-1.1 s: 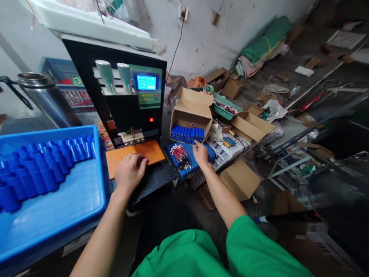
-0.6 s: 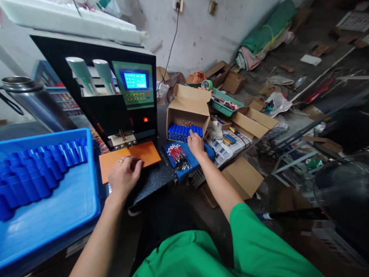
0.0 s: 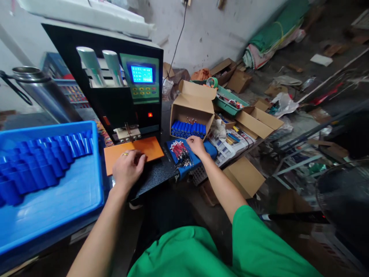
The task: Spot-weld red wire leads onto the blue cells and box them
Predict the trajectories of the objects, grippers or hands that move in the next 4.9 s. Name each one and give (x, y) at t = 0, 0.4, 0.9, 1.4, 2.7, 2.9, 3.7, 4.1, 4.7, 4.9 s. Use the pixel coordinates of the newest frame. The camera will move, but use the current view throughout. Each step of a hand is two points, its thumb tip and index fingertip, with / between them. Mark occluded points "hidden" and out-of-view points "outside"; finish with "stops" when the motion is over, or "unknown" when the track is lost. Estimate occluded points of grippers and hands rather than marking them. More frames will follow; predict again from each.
blue cylindrical battery cell: hidden hidden hidden hidden hidden hidden outside (37, 185) (119, 158) (135, 153)
red wire lead: hidden hidden hidden (192, 136) (145, 181) (144, 187) (161, 191) (168, 186) (171, 179) (164, 157)
left hand: (144, 155)/(140, 155) (144, 155)/(140, 155) (144, 155)/(141, 155) (144, 156)/(141, 155) (147, 181)/(145, 187) (144, 188)/(143, 193) (24, 210)/(8, 199) (63, 180)/(49, 174) unknown
right hand: (188, 140)/(185, 140) (182, 142)/(182, 144) (184, 139)/(188, 141) (190, 129)/(193, 133) (146, 180)/(149, 180) (143, 187)/(146, 188) (157, 189)/(159, 191) (164, 184)/(166, 187) (168, 176)/(170, 179) (160, 157)/(161, 161)

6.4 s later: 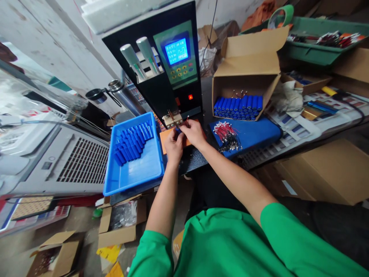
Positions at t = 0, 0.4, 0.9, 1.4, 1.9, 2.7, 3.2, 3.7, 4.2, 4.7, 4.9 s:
black wire lead: hidden hidden hidden (181, 141) (182, 139) (191, 128) (190, 129) (188, 129) (185, 128) (181, 127) (180, 127)
left hand: (183, 132)/(182, 128) (183, 133)/(182, 128) (181, 133)/(178, 129) (183, 142)/(184, 141) (183, 140)/(184, 141) (186, 142)/(184, 129) (183, 132)/(182, 131) stops
right hand: (180, 125)/(182, 128) (182, 128)/(185, 130) (183, 130)/(189, 134) (184, 128)/(191, 133) (183, 139)/(184, 139) (190, 126)/(194, 131) (189, 126)/(192, 131) (188, 126)/(191, 130) (185, 125)/(189, 130) (181, 125)/(181, 128) (180, 126)/(180, 128)

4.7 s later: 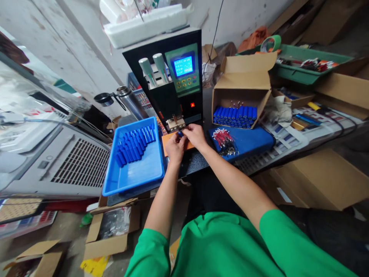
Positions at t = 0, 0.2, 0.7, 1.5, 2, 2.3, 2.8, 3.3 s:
blue cylindrical battery cell: (180, 135) (179, 136) (180, 136) (179, 136) (180, 135) (181, 139) (192, 130) (238, 107)
black wire lead: (183, 131) (182, 131) (182, 132) (182, 132) (183, 131) (185, 134) (199, 131) hidden
right hand: (183, 129)/(183, 132) (182, 130)/(182, 132) (182, 130)/(182, 132) (182, 130)/(182, 133) (182, 131)/(182, 133) (182, 134)/(183, 138) (197, 126)/(196, 131) (233, 111)/(234, 106)

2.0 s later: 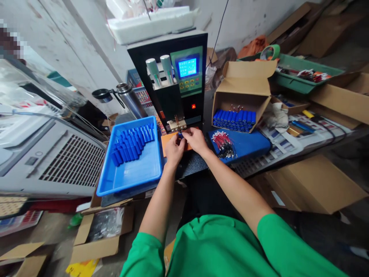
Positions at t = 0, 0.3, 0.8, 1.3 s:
blue cylindrical battery cell: (180, 136) (181, 140) (192, 132) (238, 112)
black wire lead: (183, 132) (186, 135) (199, 133) hidden
right hand: (182, 133)/(182, 135) (182, 135)/(183, 139) (197, 128)/(196, 133) (233, 115)/(234, 111)

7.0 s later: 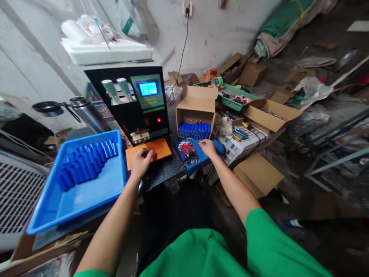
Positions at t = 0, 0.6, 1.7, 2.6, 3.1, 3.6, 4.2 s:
blue cylindrical battery cell: hidden hidden hidden hidden (86, 177) (142, 155) (146, 152)
red wire lead: hidden (190, 144) (171, 152) (157, 164) (157, 158) (159, 153) (158, 151)
left hand: (152, 151)/(151, 152) (153, 150)/(151, 152) (167, 160)/(167, 159) (140, 171)/(142, 172) (94, 182)/(91, 175) (143, 155)/(142, 154) (150, 153)/(149, 151)
right hand: (200, 143)/(198, 145) (191, 143)/(191, 145) (170, 144)/(174, 147) (154, 164)/(157, 166) (153, 157)/(157, 158) (155, 150)/(160, 153) (155, 148)/(158, 152)

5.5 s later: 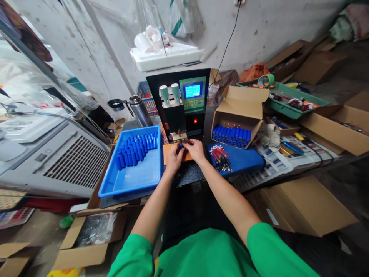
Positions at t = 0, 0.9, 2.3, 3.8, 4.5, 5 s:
black wire lead: hidden hidden (182, 154) (190, 144) (185, 142) (184, 143)
left hand: (183, 148)/(184, 144) (183, 148)/(184, 145) (181, 155)/(182, 157) (185, 147)/(185, 148) (184, 148)/(184, 145) (184, 148)/(184, 144)
right hand: (183, 142)/(183, 143) (183, 143)/(183, 144) (184, 151)/(185, 152) (189, 142)/(192, 147) (186, 141)/(187, 145) (182, 142)/(183, 145)

